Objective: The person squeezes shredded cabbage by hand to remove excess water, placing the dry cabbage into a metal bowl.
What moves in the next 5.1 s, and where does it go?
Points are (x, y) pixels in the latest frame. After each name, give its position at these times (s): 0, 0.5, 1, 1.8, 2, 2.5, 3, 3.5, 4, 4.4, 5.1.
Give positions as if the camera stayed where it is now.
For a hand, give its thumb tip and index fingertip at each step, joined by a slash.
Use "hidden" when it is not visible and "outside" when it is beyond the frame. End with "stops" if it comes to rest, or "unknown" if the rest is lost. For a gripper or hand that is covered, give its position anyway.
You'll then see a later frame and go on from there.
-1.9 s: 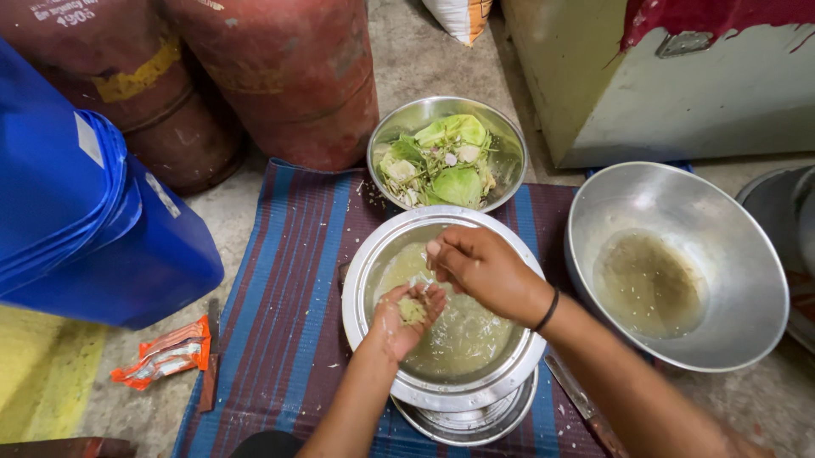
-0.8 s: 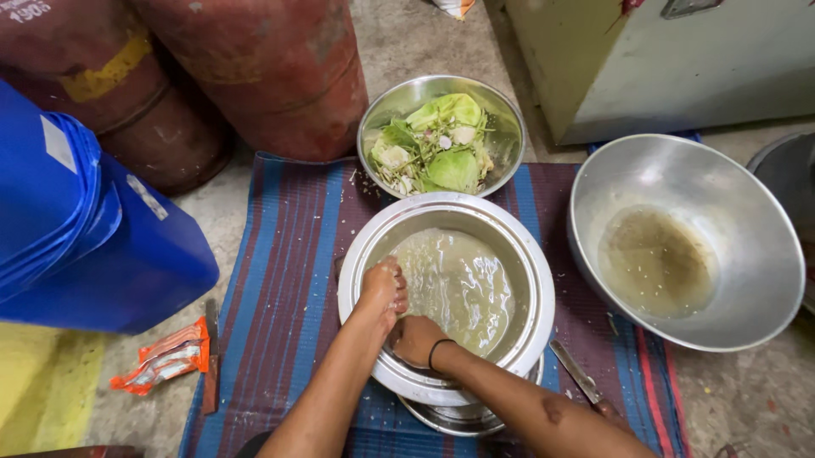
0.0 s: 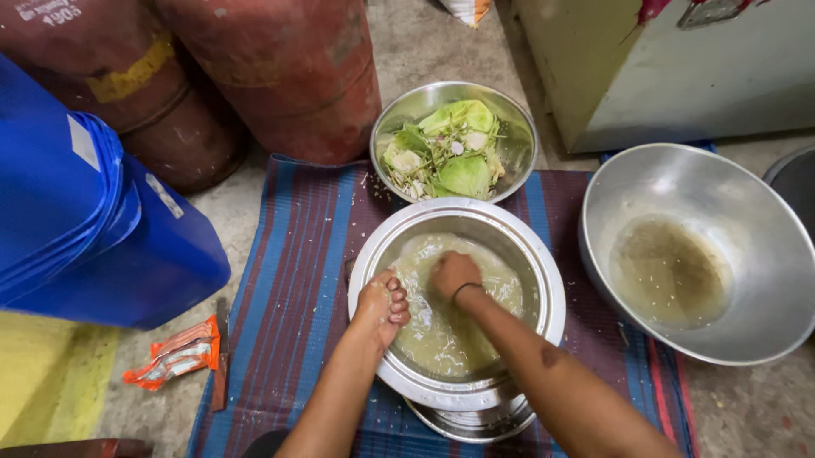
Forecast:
clump of shredded cabbage: hidden (381, 297) (410, 301) (400, 298) (396, 300) (410, 299) (400, 289) (396, 296) (411, 300) (409, 299) (386, 294)
left hand: (391, 270)/(390, 288) (385, 264)/(383, 282) (406, 274)/(423, 276) (397, 273)/(405, 276) (392, 275)/(400, 279) (411, 276)/(421, 276) (396, 267)/(405, 271) (392, 272)/(400, 274) (404, 277)/(415, 279) (406, 277)/(414, 279) (384, 272)/(391, 274)
right hand: (437, 268)/(441, 269) (398, 325)/(400, 335) (457, 238)/(449, 260) (442, 314)/(445, 314) (419, 320)/(416, 327) (425, 285)/(418, 281) (467, 290)/(468, 286) (425, 354)/(430, 365) (419, 267)/(420, 273) (464, 279)/(467, 270) (431, 340)/(432, 350)

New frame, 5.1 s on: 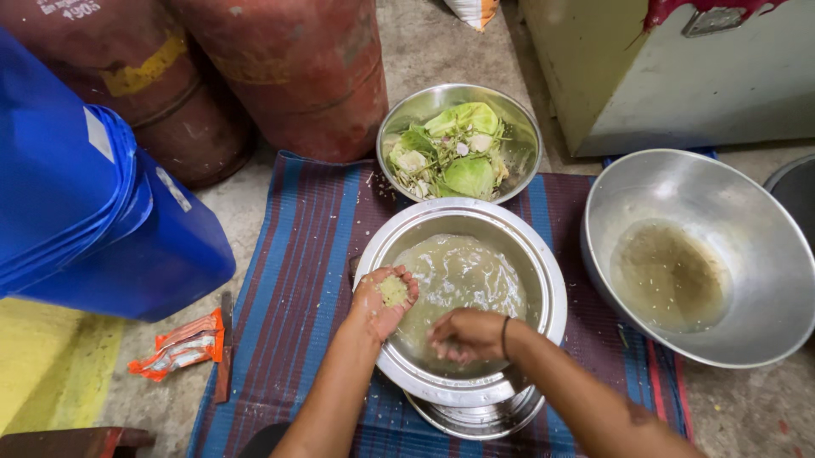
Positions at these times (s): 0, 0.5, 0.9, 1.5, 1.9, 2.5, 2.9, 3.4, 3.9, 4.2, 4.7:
clump of shredded cabbage: (392, 290) (394, 285) (395, 280) (393, 288) (409, 297) hidden hidden hidden (458, 289) hidden hidden
left hand: (390, 268)/(398, 270) (421, 287)/(430, 290) (394, 256)/(400, 261) (391, 263)/(401, 268) (406, 273)/(414, 276) (443, 267)/(458, 266) (460, 248)/(479, 256) (494, 181)/(476, 224) (436, 246)/(460, 273) (474, 221)/(503, 243) (471, 260)/(468, 272)
right hand: (436, 337)/(437, 347) (431, 306)/(426, 297) (455, 256)/(457, 253) (397, 341)/(406, 344) (449, 278)/(452, 292) (458, 271)/(468, 261) (489, 231)/(507, 235) (532, 198)/(536, 206) (498, 236)/(502, 240) (485, 258)/(479, 256) (491, 209)/(505, 257)

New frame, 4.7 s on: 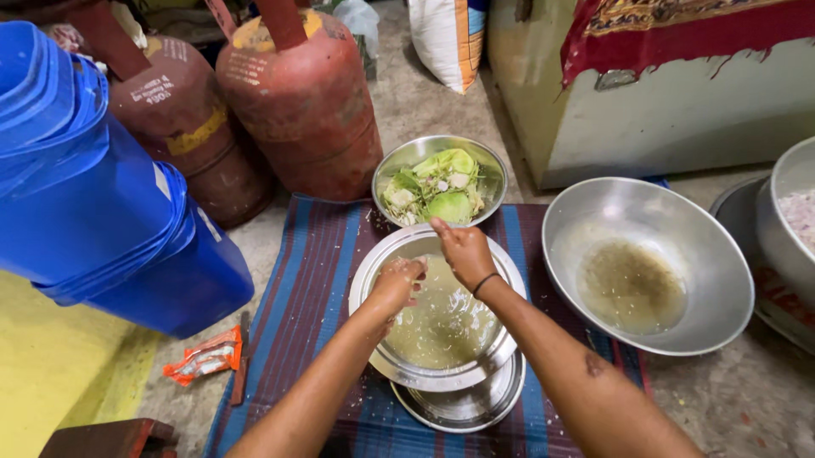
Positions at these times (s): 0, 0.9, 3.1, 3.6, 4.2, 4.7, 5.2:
wide aluminium bowl with brownish water: (647, 265) (647, 265) (647, 265) (647, 265) (647, 265) (632, 254) (642, 267)
left hand: (425, 261)/(426, 273) (401, 257)/(394, 261) (423, 283)/(417, 290) (433, 222)/(431, 232) (412, 303)/(405, 291) (377, 335)/(376, 339) (367, 345)/(344, 343)
right hand: (435, 222)/(451, 258) (418, 235)/(419, 229) outside outside (484, 280)/(480, 272) (670, 314)/(692, 317) (666, 341)/(653, 332)

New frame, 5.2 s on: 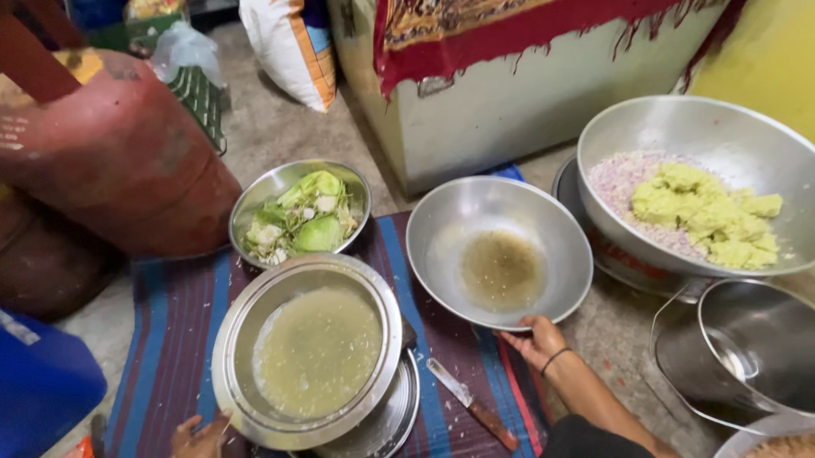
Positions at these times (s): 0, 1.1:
wide aluminium bowl with brownish water: (499, 253) (476, 277)
left hand: (235, 405)/(212, 410) (231, 382)/(206, 378)
right hand: (523, 320)/(515, 313) (562, 348)/(556, 349)

